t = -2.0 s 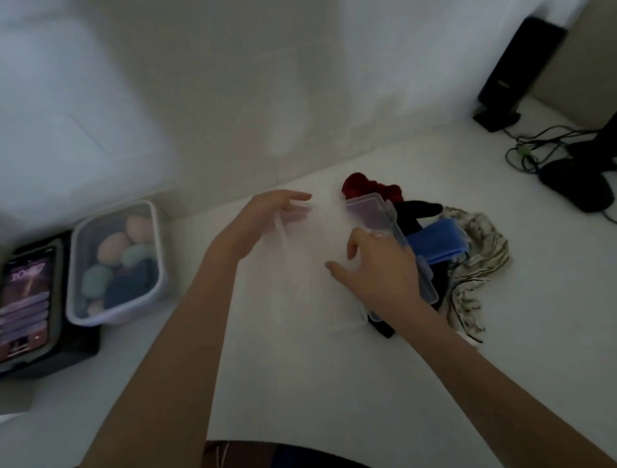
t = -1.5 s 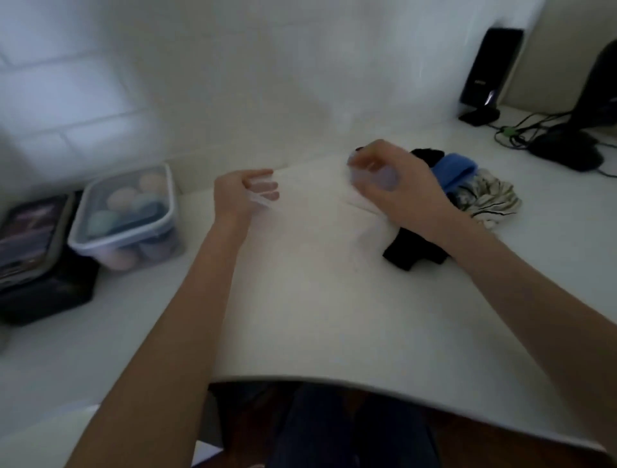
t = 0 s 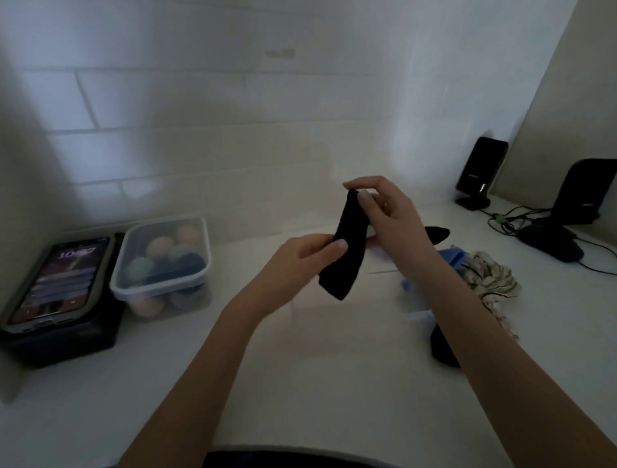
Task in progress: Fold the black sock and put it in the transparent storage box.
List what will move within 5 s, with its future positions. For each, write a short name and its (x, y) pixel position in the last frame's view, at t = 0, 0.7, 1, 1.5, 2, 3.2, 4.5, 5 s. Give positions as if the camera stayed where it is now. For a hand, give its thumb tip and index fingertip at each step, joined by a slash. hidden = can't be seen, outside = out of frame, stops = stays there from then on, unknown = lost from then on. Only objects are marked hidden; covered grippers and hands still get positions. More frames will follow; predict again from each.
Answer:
black sock: (347, 246) (344, 215) (324, 232) (328, 241) (331, 241) (310, 327) (303, 341) (305, 344)
left hand: (347, 245)/(355, 245) (336, 240)/(320, 249) (308, 214)/(329, 230) (321, 228)/(336, 228) (324, 230)/(339, 228) (293, 284)/(290, 286) (288, 288)/(291, 290) (290, 288)/(290, 293)
right hand: (360, 190)/(346, 186) (336, 220)/(337, 198) (328, 253)/(325, 237) (329, 229)/(338, 231) (329, 223)/(331, 213) (317, 309)/(327, 305) (294, 308)/(307, 321) (306, 329)/(300, 317)

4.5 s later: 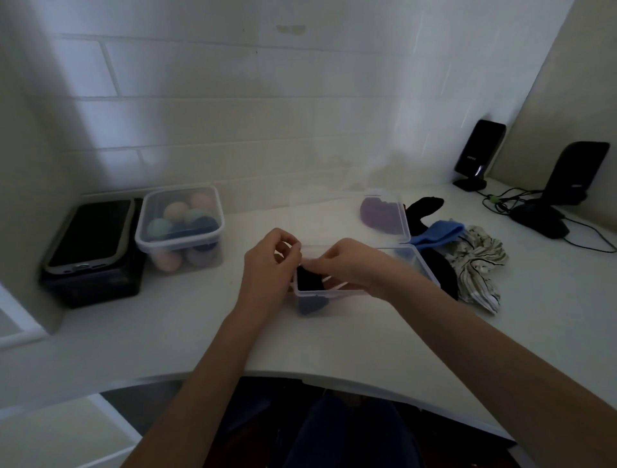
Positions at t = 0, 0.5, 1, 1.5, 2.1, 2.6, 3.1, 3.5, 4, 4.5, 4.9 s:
black sock: (443, 274) (443, 274) (443, 274) (443, 274) (442, 296) (422, 217) (360, 213) (366, 224) (353, 243) (359, 237) (356, 236)
left hand: (295, 246)/(298, 247) (297, 245)/(298, 248) (295, 246)/(298, 248) (291, 247)/(294, 247) (289, 251)/(295, 248) (317, 233)/(317, 238) (362, 224)/(363, 219) (359, 222)/(367, 230) (342, 228)/(358, 224) (348, 217)/(360, 218) (355, 256)/(353, 212)
right hand: (301, 263)/(312, 276) (311, 281)/(305, 273) (310, 269)/(310, 265) (439, 243)/(433, 235) (424, 271)/(427, 253) (420, 204)/(418, 177) (361, 224)/(355, 208) (361, 226)/(358, 203) (356, 236)/(346, 214) (370, 229)/(348, 214) (359, 222)/(360, 209)

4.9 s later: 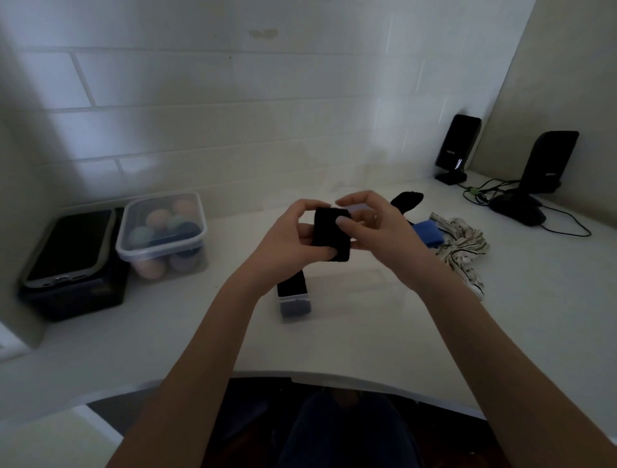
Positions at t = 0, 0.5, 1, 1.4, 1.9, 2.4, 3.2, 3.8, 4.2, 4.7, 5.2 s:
black sock: (332, 234) (324, 238) (321, 283) (316, 290) (318, 291) (318, 291) (321, 276) (319, 269) (324, 219) (319, 228) (322, 231)
left hand: (336, 253)/(332, 210) (342, 239)/(320, 208) (305, 264)/(307, 266) (306, 269)/(314, 271) (308, 273)/(318, 273) (308, 272)/(318, 273) (311, 247)/(321, 247) (293, 253)/(313, 253) (332, 234)/(326, 234) (308, 213)/(329, 212) (316, 211)/(334, 206)
right hand: (337, 220)/(338, 207) (327, 222)/(333, 214) (322, 272)/(332, 261) (318, 283)/(314, 276) (320, 292)/(313, 283) (319, 299)/(315, 279) (416, 240)/(397, 220) (329, 255)/(331, 247) (340, 206)/(348, 194) (336, 243)/(322, 229) (330, 219)/(331, 190)

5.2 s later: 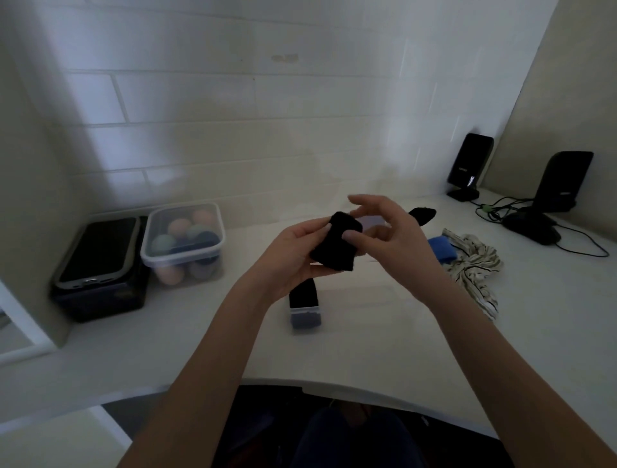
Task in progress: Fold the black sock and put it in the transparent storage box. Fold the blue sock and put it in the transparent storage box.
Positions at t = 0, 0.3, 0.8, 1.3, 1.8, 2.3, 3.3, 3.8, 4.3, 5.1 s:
black sock: (337, 243) (346, 248) (350, 259) (346, 284) (331, 299) (329, 296) (329, 300) (332, 305) stops
blue sock: (441, 249) (441, 249) (441, 249) (441, 249) (441, 249) (441, 249) (441, 249) (430, 251) (417, 239) (361, 184)
left hand: (331, 223)/(349, 220) (345, 224)/(352, 236) (336, 268)/(340, 248) (295, 265)/(319, 262) (303, 283)/(320, 280) (303, 284)/(320, 277) (308, 287)/(321, 285) (277, 259)/(301, 261) (276, 266)/(297, 270) (354, 203)/(365, 203)
right hand: (345, 232)/(347, 204) (345, 232)/(352, 227) (343, 231)/(330, 247) (342, 265)/(344, 264) (324, 283)/(339, 282) (338, 298)/(328, 280) (333, 306)/(321, 289) (401, 272)/(389, 253) (426, 234)/(419, 226) (359, 211)/(357, 192)

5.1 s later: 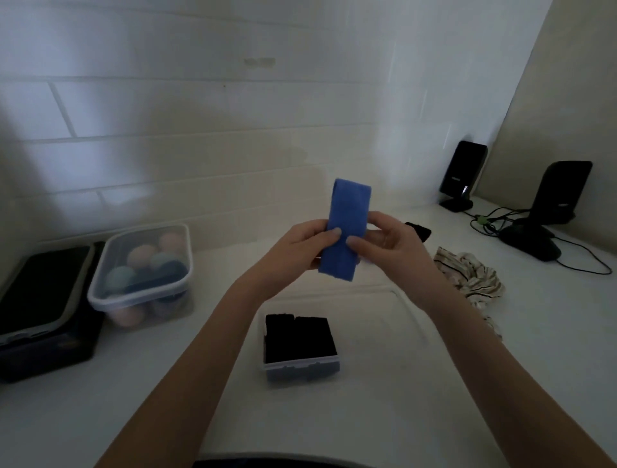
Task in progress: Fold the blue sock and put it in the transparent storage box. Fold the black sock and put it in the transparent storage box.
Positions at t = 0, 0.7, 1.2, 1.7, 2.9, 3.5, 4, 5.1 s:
blue sock: (344, 230) (333, 248) (346, 254) (357, 250) (355, 332) (342, 339) (346, 340) (355, 343)
black sock: (418, 232) (418, 232) (418, 232) (418, 232) (418, 232) (418, 232) (418, 232) (406, 250)
left hand: (340, 229)/(353, 228) (314, 219)/(323, 223) (334, 265)/(343, 243) (349, 261)/(358, 242) (343, 326)/(343, 307) (332, 338)/(338, 324) (328, 333)/(333, 332) (320, 302)/(337, 299)
right hand: (345, 239)/(343, 217) (341, 270)/(338, 257) (345, 248)/(338, 239) (354, 240)/(357, 217) (349, 321)/(352, 316) (348, 338)/(334, 323) (348, 339)/(333, 323) (406, 256)/(418, 222)

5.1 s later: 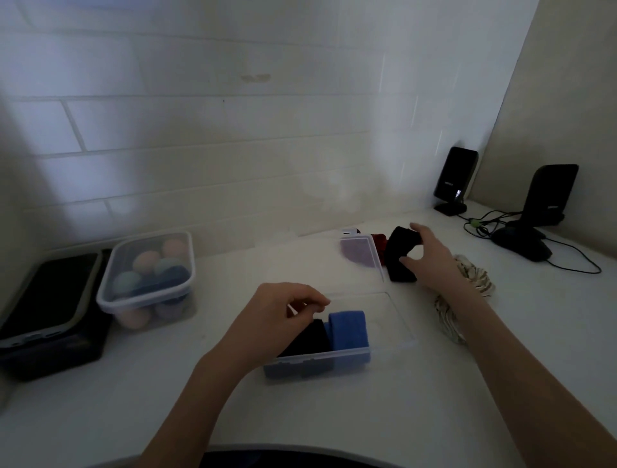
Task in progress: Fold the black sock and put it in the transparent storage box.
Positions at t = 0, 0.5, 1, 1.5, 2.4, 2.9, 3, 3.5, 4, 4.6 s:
black sock: (400, 253) (393, 228) (384, 268) (384, 279) (399, 299) (376, 329) (372, 330) (375, 334) (380, 333) (380, 337)
left hand: (316, 302)/(331, 299) (329, 278)/(335, 249) (378, 247)/(389, 258) (392, 272)/(391, 247) (357, 304)/(354, 284) (339, 312)/(346, 314) (339, 315)/(347, 315) (348, 322)/(361, 324) (351, 330)/(361, 319) (345, 326)/(350, 323)
right hand: (400, 258)/(411, 225) (402, 226)/(400, 220) (410, 263)/(397, 236) (409, 281)/(383, 274) (399, 290)/(390, 274) (371, 319)/(374, 305) (370, 320)/(372, 305) (374, 332)/(367, 320) (371, 327)/(355, 305) (364, 330)/(352, 316)

